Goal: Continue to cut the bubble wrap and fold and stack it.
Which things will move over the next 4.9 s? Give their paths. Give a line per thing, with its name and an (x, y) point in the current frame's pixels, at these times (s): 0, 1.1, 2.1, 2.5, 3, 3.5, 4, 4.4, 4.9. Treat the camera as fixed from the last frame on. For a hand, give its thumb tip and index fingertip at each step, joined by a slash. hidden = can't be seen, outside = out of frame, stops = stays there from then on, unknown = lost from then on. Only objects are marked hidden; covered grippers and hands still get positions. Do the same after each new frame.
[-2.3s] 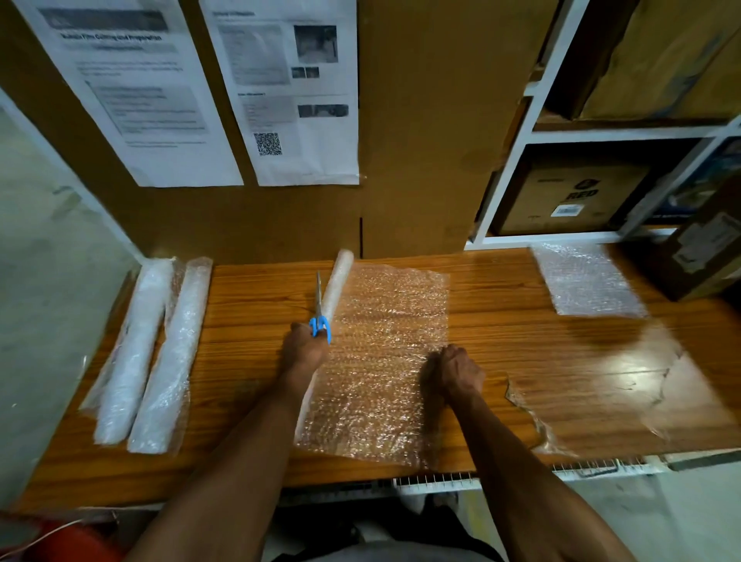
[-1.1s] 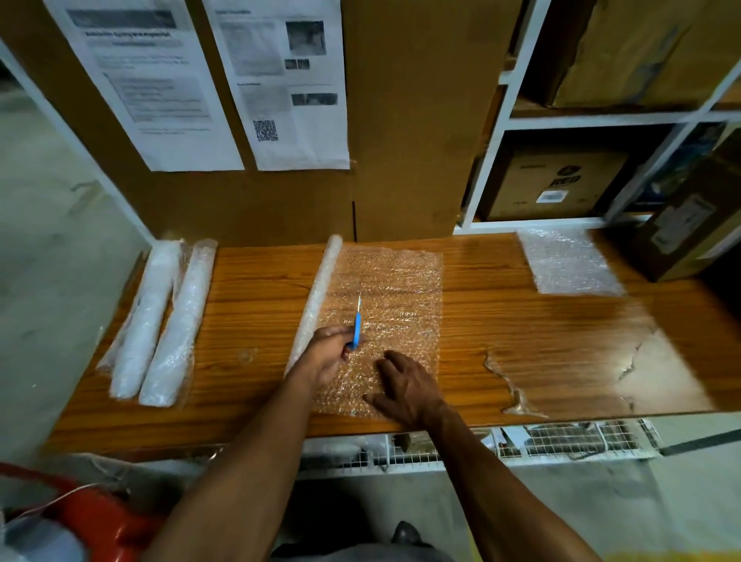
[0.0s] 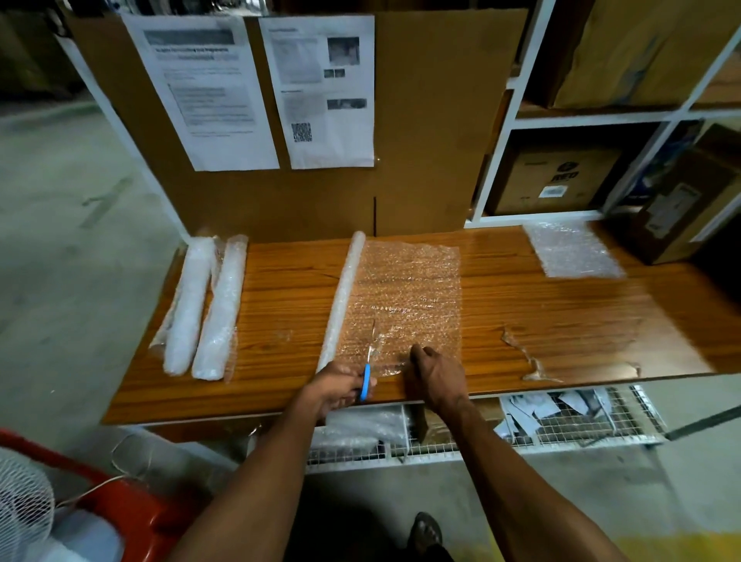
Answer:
blue-handled scissors: (368, 367) (346, 412) (351, 419) (359, 413) (361, 406) (359, 408) (365, 396) (363, 397) (370, 383)
left hand: (376, 385)/(372, 382) (350, 432)/(348, 435) (359, 431)/(355, 439) (365, 425)/(363, 434) (367, 413)/(366, 421) (365, 425)/(362, 430) (368, 406)/(370, 414) (368, 412)/(365, 417) (374, 395)/(375, 404)
right hand: (414, 376)/(416, 355) (398, 402)/(393, 376) (401, 394)/(397, 370) (389, 397)/(385, 381) (387, 393)/(381, 388) (384, 384)/(388, 374) (381, 384)/(401, 350) (380, 385)/(402, 350) (382, 375)/(398, 347)

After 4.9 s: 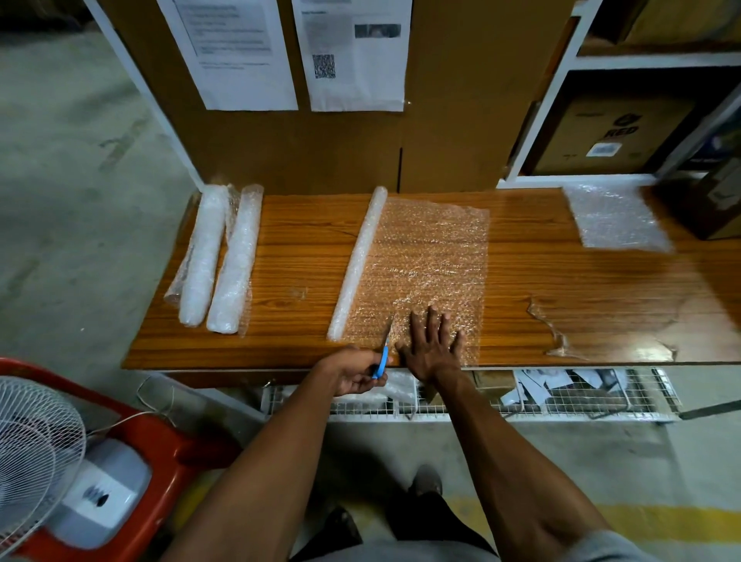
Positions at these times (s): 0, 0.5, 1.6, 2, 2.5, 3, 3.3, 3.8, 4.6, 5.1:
blue-handled scissors: (386, 348) (387, 345) (393, 333) (399, 324) (399, 321) (406, 308) (408, 308) (417, 301) (417, 288) (422, 281)
left hand: (390, 360)/(390, 369) (390, 360)/(392, 363) (392, 343)/(395, 353) (396, 332)/(401, 339) (398, 333)/(401, 338) (408, 319)/(410, 327) (414, 322)/(411, 325) (418, 312)/(418, 318) (422, 302)/(419, 306) (424, 291)/(427, 298)
right hand: (398, 340)/(416, 313) (398, 343)/(416, 314) (408, 334)/(417, 304) (410, 334)/(420, 305) (418, 319)/(425, 305) (426, 317)/(433, 290) (426, 317)/(433, 291) (425, 315)/(431, 281) (430, 304)/(427, 282) (425, 303)/(428, 276)

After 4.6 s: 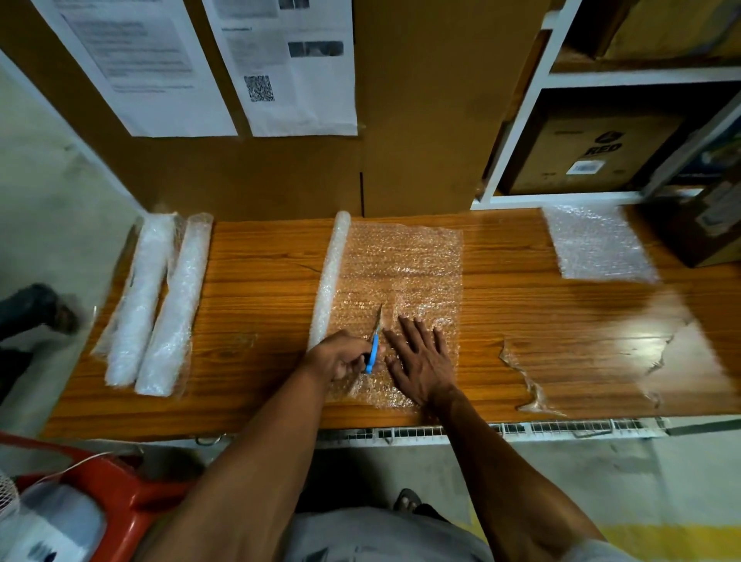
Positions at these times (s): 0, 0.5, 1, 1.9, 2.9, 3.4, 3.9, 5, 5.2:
blue-handled scissors: (376, 337) (381, 330) (382, 324) (385, 312) (383, 306) (387, 295) (386, 295) (389, 283) (388, 282)
left hand: (381, 354)/(378, 358) (383, 343)/(386, 349) (389, 337)/(388, 335) (383, 322)/(386, 329) (380, 326)/(382, 328) (385, 306)/(391, 310) (387, 310)/(391, 310) (388, 298)/(391, 302) (388, 297)/(391, 300)
right hand: (391, 356)/(389, 327) (385, 354)/(391, 320) (388, 358)/(392, 327) (396, 337)/(399, 305) (399, 321)/(405, 291) (398, 321)/(406, 291) (398, 320)/(406, 290) (406, 306)/(409, 284) (408, 284)/(416, 261)

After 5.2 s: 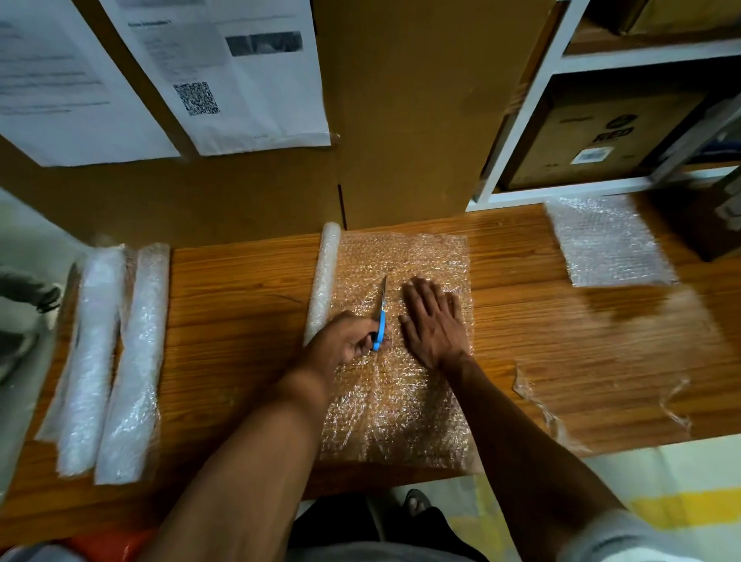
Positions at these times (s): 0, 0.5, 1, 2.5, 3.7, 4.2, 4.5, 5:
blue-handled scissors: (382, 313) (388, 298) (389, 291) (390, 259) (349, 306) (340, 312) stops
left hand: (384, 330)/(387, 334) (387, 309)/(389, 316) (389, 307)/(390, 308) (388, 272)/(398, 271) (335, 309)/(334, 306) (392, 339)/(386, 332) (402, 335)/(399, 336) (407, 326)/(412, 303)
right hand: (405, 314)/(412, 283) (403, 317)/(413, 285) (403, 317)/(414, 284) (402, 315)/(414, 283) (442, 331)/(461, 310) (477, 339)/(481, 333) (475, 345)/(482, 331) (487, 338)/(498, 314)

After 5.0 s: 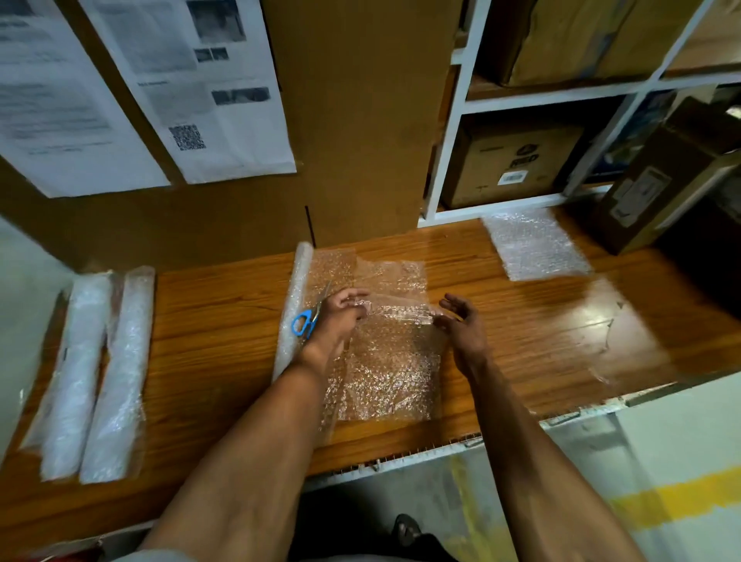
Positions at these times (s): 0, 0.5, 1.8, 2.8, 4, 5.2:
cut bubble wrap sheet: (391, 336) (404, 317) (432, 255) (491, 227) (525, 247) (526, 248)
left hand: (368, 313)/(370, 294) (375, 291)/(382, 280) (390, 206)/(394, 209) (467, 215)/(478, 182) (508, 228)/(501, 206) (519, 232)/(498, 215)
right hand: (436, 320)/(445, 301) (466, 290)/(471, 272) (498, 213)/(496, 208) (540, 221)/(540, 183) (557, 228)/(548, 202) (547, 225)/(552, 212)

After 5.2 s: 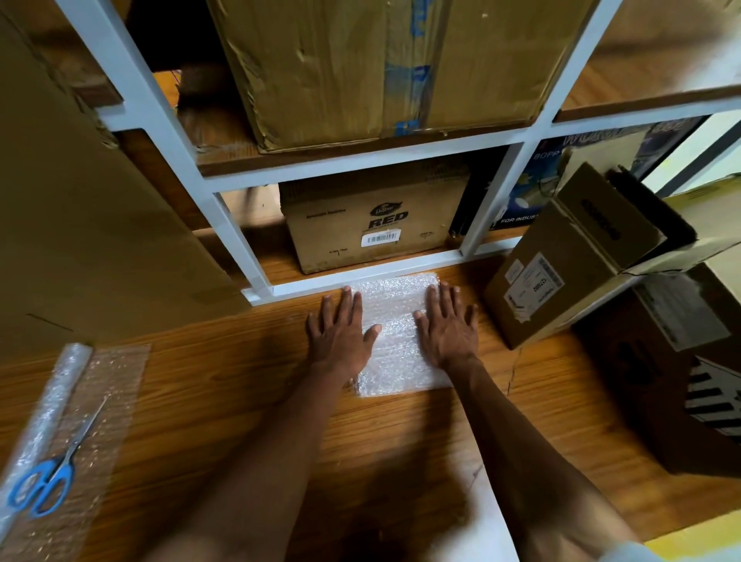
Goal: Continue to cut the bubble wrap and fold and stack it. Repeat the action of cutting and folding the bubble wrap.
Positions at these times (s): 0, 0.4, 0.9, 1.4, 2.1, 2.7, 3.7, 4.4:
blue-handled scissors: (63, 463) (63, 463) (63, 463) (63, 463) (95, 459) (53, 479) outside outside
thin bubble wrap roll: (39, 435) (39, 435) (39, 435) (1, 477) (43, 484) (73, 533) (59, 559) outside
left hand: (378, 322)/(357, 290) (345, 356)/(338, 337) (181, 454)/(184, 436) (40, 505)/(39, 483) (76, 492)/(69, 470) (24, 518)/(23, 490) outside outside
right hand: (419, 310)/(435, 284) (380, 360)/(376, 336) (229, 466)/(233, 453) (48, 523)/(103, 504) (76, 511)/(95, 518) (186, 523)/(177, 513) outside/(207, 558) outside

